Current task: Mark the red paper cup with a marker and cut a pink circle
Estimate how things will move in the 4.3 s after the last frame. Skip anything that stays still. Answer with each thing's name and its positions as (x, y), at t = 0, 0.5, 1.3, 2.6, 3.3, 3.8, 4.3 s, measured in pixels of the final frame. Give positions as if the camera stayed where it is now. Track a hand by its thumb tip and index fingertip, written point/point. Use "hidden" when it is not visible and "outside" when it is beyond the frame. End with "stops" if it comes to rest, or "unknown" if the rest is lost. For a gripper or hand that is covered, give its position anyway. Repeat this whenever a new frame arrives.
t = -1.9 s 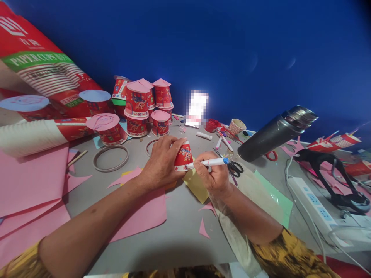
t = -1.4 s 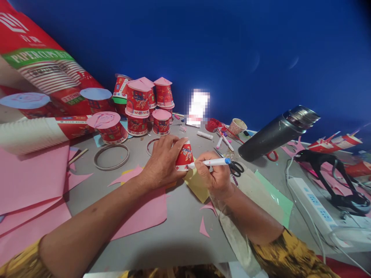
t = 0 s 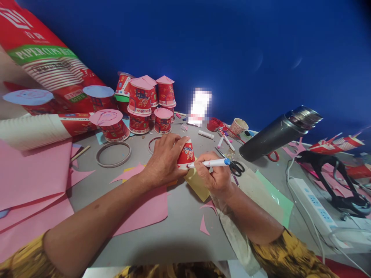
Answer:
red patterned paper cup: (185, 154) (186, 154) (186, 154) (185, 155) (185, 151) (185, 149) (184, 146)
white marker with blue end: (210, 163) (208, 164) (212, 160) (210, 161) (209, 165) (209, 162) (222, 155)
left hand: (185, 162)/(189, 140) (184, 163)/(189, 140) (184, 163)/(190, 139) (184, 163)/(190, 140) (183, 161)/(188, 135) (187, 161)/(187, 131) (182, 158)/(184, 134)
right hand: (195, 162)/(194, 167) (194, 163)/(193, 168) (199, 159)/(198, 164) (197, 159)/(197, 165) (198, 160)/(195, 157) (201, 157)/(200, 155) (208, 152)/(202, 148)

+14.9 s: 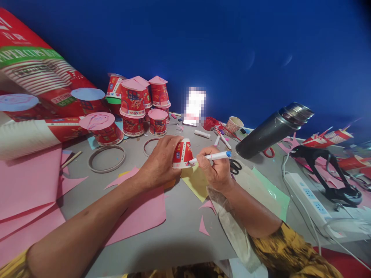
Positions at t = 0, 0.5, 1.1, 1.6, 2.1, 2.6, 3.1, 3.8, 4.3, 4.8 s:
red patterned paper cup: (182, 154) (182, 154) (182, 152) (180, 150) (179, 145) (179, 150) stops
white marker with blue end: (211, 158) (211, 158) (211, 157) (200, 163) (217, 153) (210, 156) (206, 157) stops
left hand: (179, 163)/(186, 141) (180, 164)/(187, 142) (178, 162)/(184, 139) (181, 161)/(181, 135) (180, 158)/(178, 133) (182, 161)/(183, 137) stops
right hand: (199, 155)/(199, 162) (199, 155)/(199, 162) (199, 154)/(197, 151) (194, 159)/(190, 157) (204, 151)/(200, 145) (198, 156)/(197, 160) stops

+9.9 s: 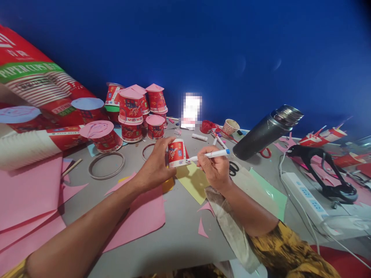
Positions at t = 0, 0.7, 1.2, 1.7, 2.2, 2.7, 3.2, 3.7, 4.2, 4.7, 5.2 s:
white marker with blue end: (209, 156) (205, 159) (206, 158) (208, 158) (197, 165) (204, 161) (213, 160) (207, 161) (203, 162) (206, 160) (203, 163)
right hand: (198, 154)/(197, 159) (194, 158)/(194, 164) (195, 158)/(196, 164) (197, 156)/(196, 162) (189, 164)/(188, 160) (195, 159)/(196, 155) (199, 157)/(194, 154) (194, 161)/(192, 165) (191, 162)/(189, 166) (193, 160)/(191, 164) (190, 162)/(189, 167)

